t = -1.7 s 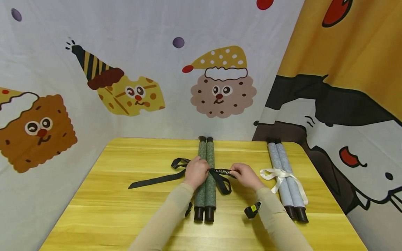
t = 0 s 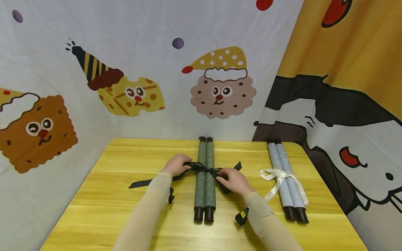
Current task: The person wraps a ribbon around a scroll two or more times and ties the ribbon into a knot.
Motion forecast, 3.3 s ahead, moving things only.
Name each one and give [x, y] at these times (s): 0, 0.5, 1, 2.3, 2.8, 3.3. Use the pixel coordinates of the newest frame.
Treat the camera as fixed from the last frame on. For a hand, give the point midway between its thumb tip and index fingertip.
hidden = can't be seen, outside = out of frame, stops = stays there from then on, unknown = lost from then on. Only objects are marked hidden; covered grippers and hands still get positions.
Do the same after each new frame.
green patterned scroll: [205, 181] [205, 181] [205, 181] [205, 181] [206, 180] [222, 176]
left hand: [192, 164] [194, 171] [192, 171] [185, 159] [187, 168] [184, 176]
right hand: [219, 177] [216, 180] [221, 178] [204, 183] [205, 176] [225, 173]

